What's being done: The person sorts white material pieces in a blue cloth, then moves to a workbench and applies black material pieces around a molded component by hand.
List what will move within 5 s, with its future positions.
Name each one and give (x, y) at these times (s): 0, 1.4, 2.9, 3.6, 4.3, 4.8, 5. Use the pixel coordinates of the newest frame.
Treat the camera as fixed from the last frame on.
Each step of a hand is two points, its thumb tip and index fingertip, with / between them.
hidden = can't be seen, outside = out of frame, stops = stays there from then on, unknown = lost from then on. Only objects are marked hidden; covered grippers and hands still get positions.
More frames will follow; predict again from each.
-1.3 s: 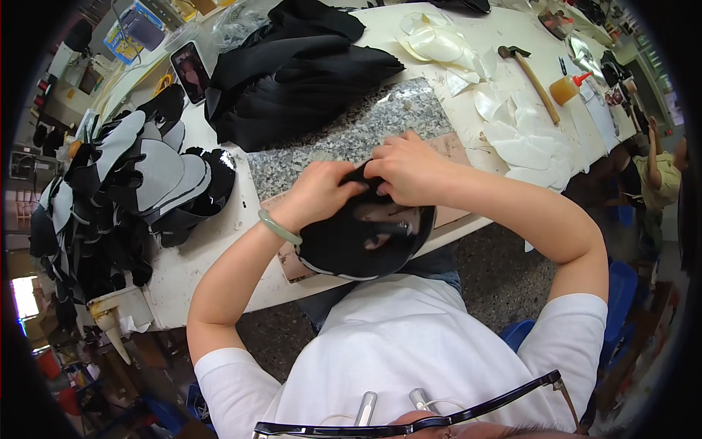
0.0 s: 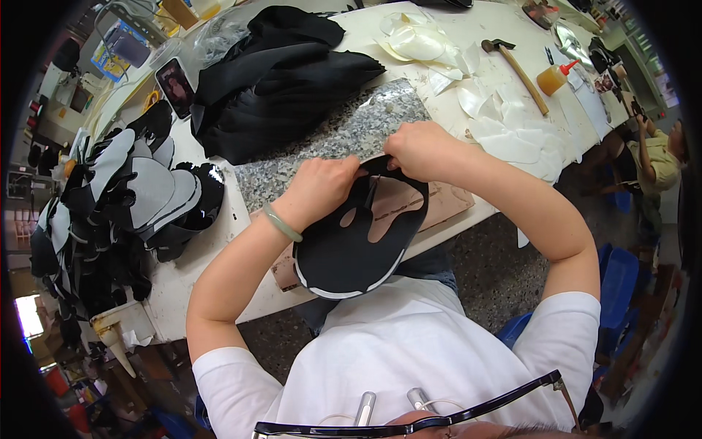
glossy black shoe upper: (360, 230) (351, 214) (262, 215) (346, 244) (296, 198) (321, 178) (346, 151)
left hand: (362, 175)/(347, 173) (359, 248)/(346, 203) (314, 221)/(308, 202) (353, 271)/(345, 266) (300, 194)/(299, 191) (313, 195)/(307, 212) (339, 224)/(331, 217)
right hand: (396, 166)/(402, 161) (395, 232)/(400, 212) (357, 194)/(355, 159) (379, 196)/(348, 215) (322, 199)/(313, 190) (335, 207)/(326, 189) (375, 211)/(357, 180)

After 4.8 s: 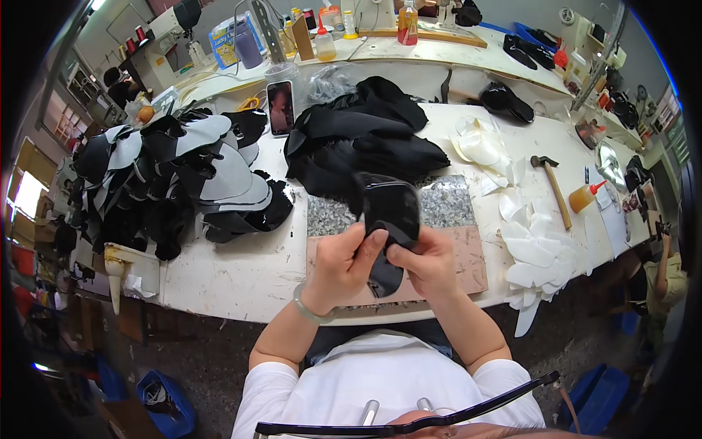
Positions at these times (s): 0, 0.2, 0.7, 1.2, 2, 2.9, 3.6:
glossy black shoe upper: (388, 225) (412, 212) (418, 252) (415, 269) (415, 283) (402, 264) (501, 178)
left hand: (382, 233)/(371, 244) (392, 259)/(388, 252) (393, 306)/(382, 295) (394, 322)/(389, 317) (384, 314)/(376, 312) (387, 262)/(391, 246) (369, 170)/(393, 176)
right hand: (390, 249)/(386, 235) (417, 259)/(412, 234) (418, 311)/(414, 286) (410, 339)/(402, 314) (416, 302)/(410, 295) (430, 279)/(421, 270) (532, 203)/(529, 167)

